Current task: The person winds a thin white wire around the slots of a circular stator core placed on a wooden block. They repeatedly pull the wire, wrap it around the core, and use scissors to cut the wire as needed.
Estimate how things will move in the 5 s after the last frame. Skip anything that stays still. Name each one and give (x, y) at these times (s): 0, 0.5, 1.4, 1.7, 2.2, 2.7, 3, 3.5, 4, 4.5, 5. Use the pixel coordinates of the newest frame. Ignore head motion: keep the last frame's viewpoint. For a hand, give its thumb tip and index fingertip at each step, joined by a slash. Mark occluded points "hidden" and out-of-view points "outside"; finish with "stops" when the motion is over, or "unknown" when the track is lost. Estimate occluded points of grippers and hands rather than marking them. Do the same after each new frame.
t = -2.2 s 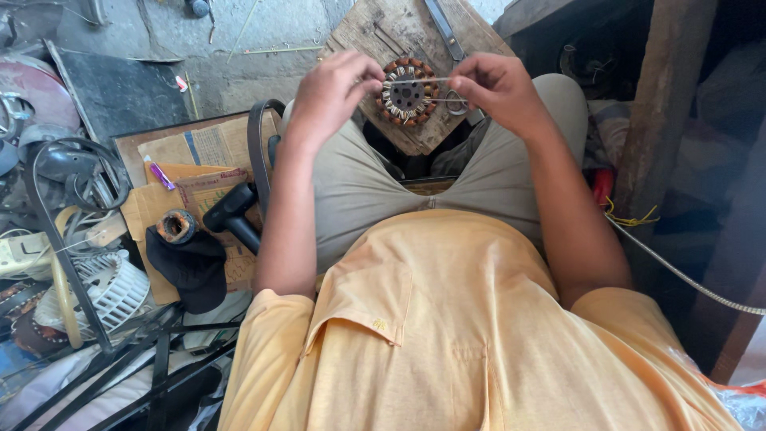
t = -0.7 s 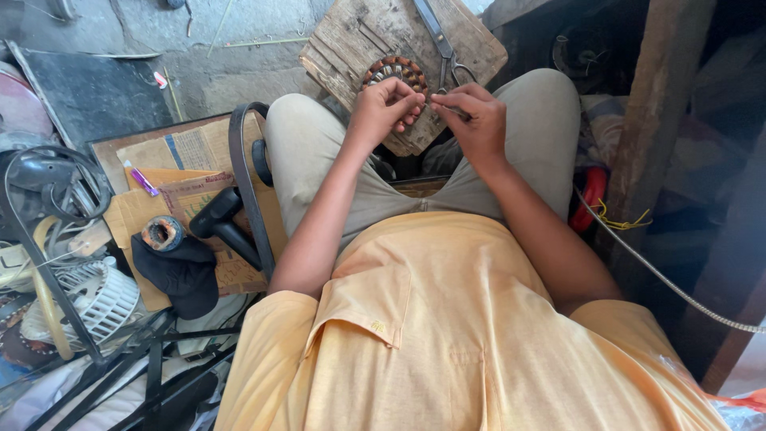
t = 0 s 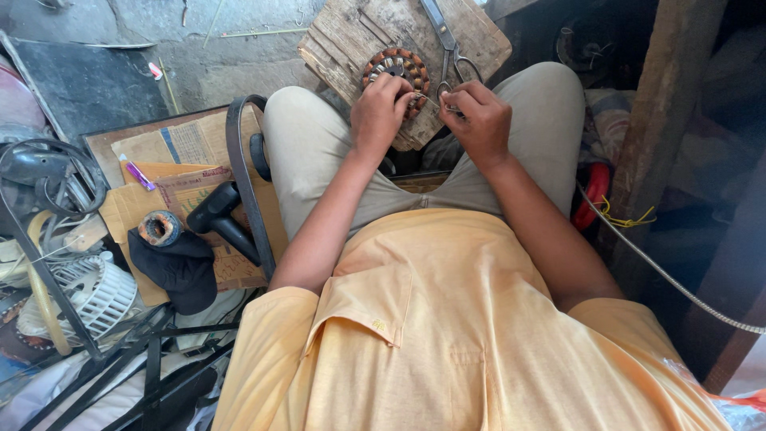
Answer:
thin white wire with copper tip: (431, 102) (429, 99) (427, 97) (391, 87) (352, 80) (341, 96) (340, 107) (457, 89) (437, 79) (442, 74) (434, 104)
left hand: (414, 95)/(407, 92) (417, 95)/(413, 91) (374, 83)/(383, 73) (285, 71)/(301, 72) (238, 72)/(242, 67) (220, 102)/(216, 111) (261, 96)/(268, 106) (407, 88)/(403, 78) (417, 87)/(410, 81) (421, 89)/(414, 78) (420, 83)/(416, 76)
right hand: (442, 100)/(448, 100) (434, 101)/(443, 105) (435, 100)/(440, 97) (446, 87)/(446, 83) (433, 101)/(428, 89) (426, 99)/(421, 87) (372, 129)/(365, 98) (469, 40)/(467, 41) (451, 65)/(454, 44) (464, 49)/(472, 36) (450, 73)/(441, 64)

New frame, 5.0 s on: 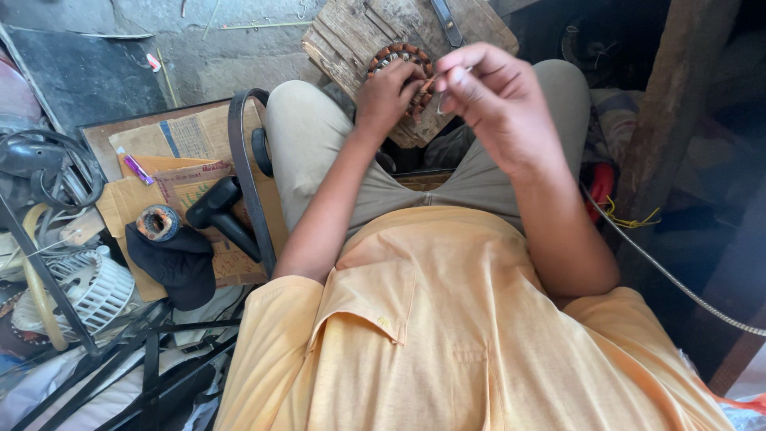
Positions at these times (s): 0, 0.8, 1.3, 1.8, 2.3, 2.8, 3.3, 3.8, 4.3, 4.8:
thin white wire with copper tip: (438, 105) (462, 104) (478, 102) (493, 101) (436, 95) stops
left hand: (422, 83)/(419, 77) (420, 82)/(417, 68) (424, 83)/(426, 81) (440, 97)/(443, 96) (418, 73)/(416, 58) (429, 84)/(426, 77) (418, 71)/(420, 70) (420, 74)/(416, 71) stops
right hand: (456, 76)/(447, 66) (512, 79)/(524, 79) (538, 93)/(538, 75) (536, 55)/(541, 61) (451, 85)/(450, 89) (442, 91)/(446, 95) (436, 95)/(440, 100) (455, 82)/(460, 82) (450, 99)/(452, 97) (446, 101)/(449, 101)

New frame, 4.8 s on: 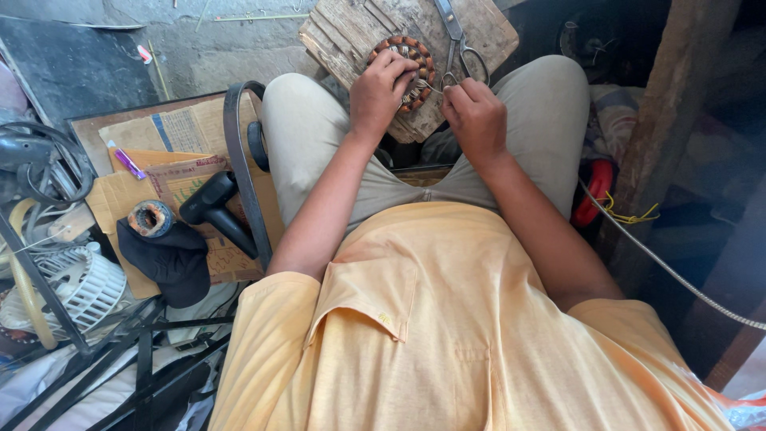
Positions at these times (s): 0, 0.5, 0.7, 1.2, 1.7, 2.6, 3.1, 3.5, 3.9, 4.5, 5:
thin white wire with copper tip: (431, 87) (429, 87) (430, 87) (433, 89) (430, 87) (434, 86) (411, 85) (367, 108) (371, 127) (416, 111) (444, 81)
left hand: (415, 73)/(414, 66) (415, 73)/(414, 66) (413, 73)/(415, 66) (411, 72)/(413, 65) (410, 74)/(413, 66) (418, 78)/(413, 74) (327, 128)/(347, 113) (263, 162)/(274, 161) (266, 198)/(278, 197) (288, 188)/(306, 181) (405, 85)/(409, 80)
right hand: (446, 98)/(449, 97) (441, 102)/(445, 99) (444, 92)/(448, 87) (453, 85)/(456, 81) (440, 94)/(446, 93) (444, 83)/(446, 76) (455, 76)/(451, 71) (441, 94)/(436, 74) (437, 83)/(435, 72) (369, 177)/(361, 158) (460, 97)/(470, 83)

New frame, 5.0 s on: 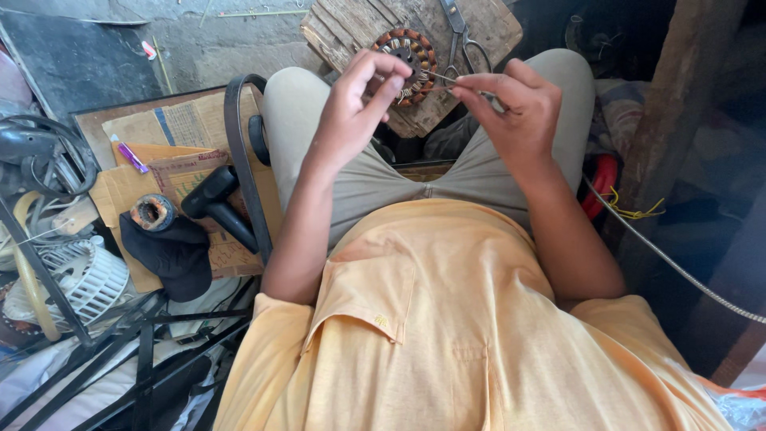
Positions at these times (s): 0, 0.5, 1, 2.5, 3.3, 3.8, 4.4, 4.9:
thin white wire with copper tip: (440, 78) (441, 83) (441, 82) (440, 83) (429, 80) (375, 98) (377, 88) (391, 69)
left hand: (401, 82)/(405, 77) (401, 69)/(397, 64) (416, 75)/(419, 65) (415, 71)/(414, 60) (378, 84)/(370, 88) (280, 148)/(280, 155) (267, 122)/(270, 126) (359, 44)/(356, 35)
right hand: (457, 94)/(466, 80) (466, 82)/(470, 76) (462, 86)/(464, 84) (455, 59)/(460, 53) (444, 66)/(450, 61) (433, 79)/(428, 64) (433, 78)/(435, 69) (427, 65)/(434, 61)

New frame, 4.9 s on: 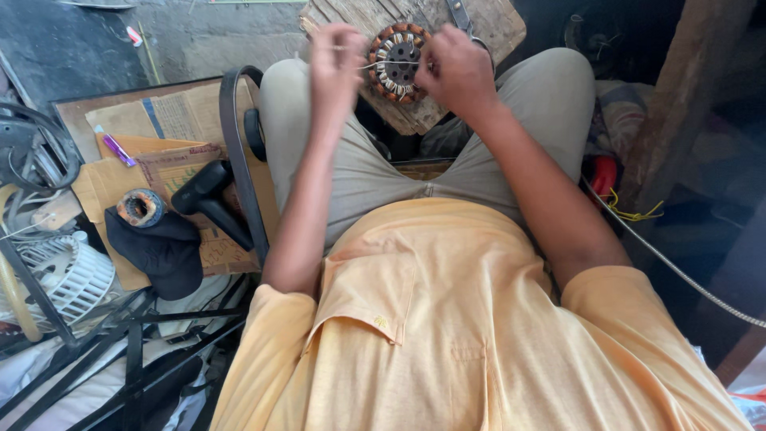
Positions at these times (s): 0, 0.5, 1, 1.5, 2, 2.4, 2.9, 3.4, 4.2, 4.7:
thin white wire with copper tip: (390, 62) (431, 59) (403, 67) (385, 47) (405, 43) (436, 59) (413, 77) (385, 38) (427, 61) hidden
left hand: (359, 35)/(355, 26) (429, 57)/(416, 58) (363, 35)/(364, 76) (261, 17)/outside (380, 35)/(378, 29) (432, 69)/(422, 60) (381, 59)/(383, 92) (306, 14)/outside (419, 66)/(417, 60) (420, 65)/(418, 54)
right hand: (426, 59)/(434, 54) (434, 62)/(435, 46) (434, 71)/(441, 72) (439, 64)/(445, 59) (423, 69)/(431, 66) (445, 52)/(450, 43) (431, 85)/(438, 76) (449, 67)/(458, 30) (434, 54)/(436, 49) (428, 65)/(431, 60)

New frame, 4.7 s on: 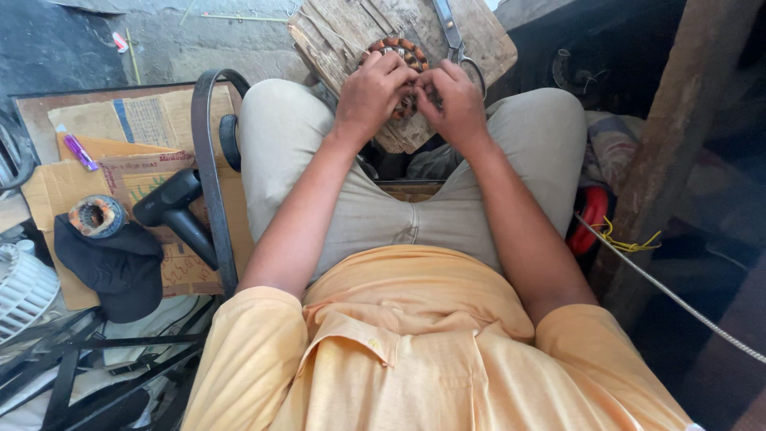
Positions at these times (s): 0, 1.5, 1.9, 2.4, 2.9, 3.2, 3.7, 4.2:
thin white wire with copper tip: hidden (418, 80) (399, 86) (389, 76) (369, 64) (383, 68) (411, 93) (394, 76)
left hand: (412, 88)/(410, 77) (422, 95)/(421, 70) (391, 64)/(395, 68) (350, 38)/(366, 51) (291, 25)/(297, 39) (308, 23)/(298, 19) (413, 90)/(409, 69) (412, 88)/(403, 50)
right hand: (419, 88)/(423, 83) (427, 81)/(430, 81) (431, 75)/(427, 63) (425, 83)/(424, 93) (468, 58)/(463, 45) (414, 95)/(414, 79) (431, 70)/(436, 50) (414, 90)/(419, 84)

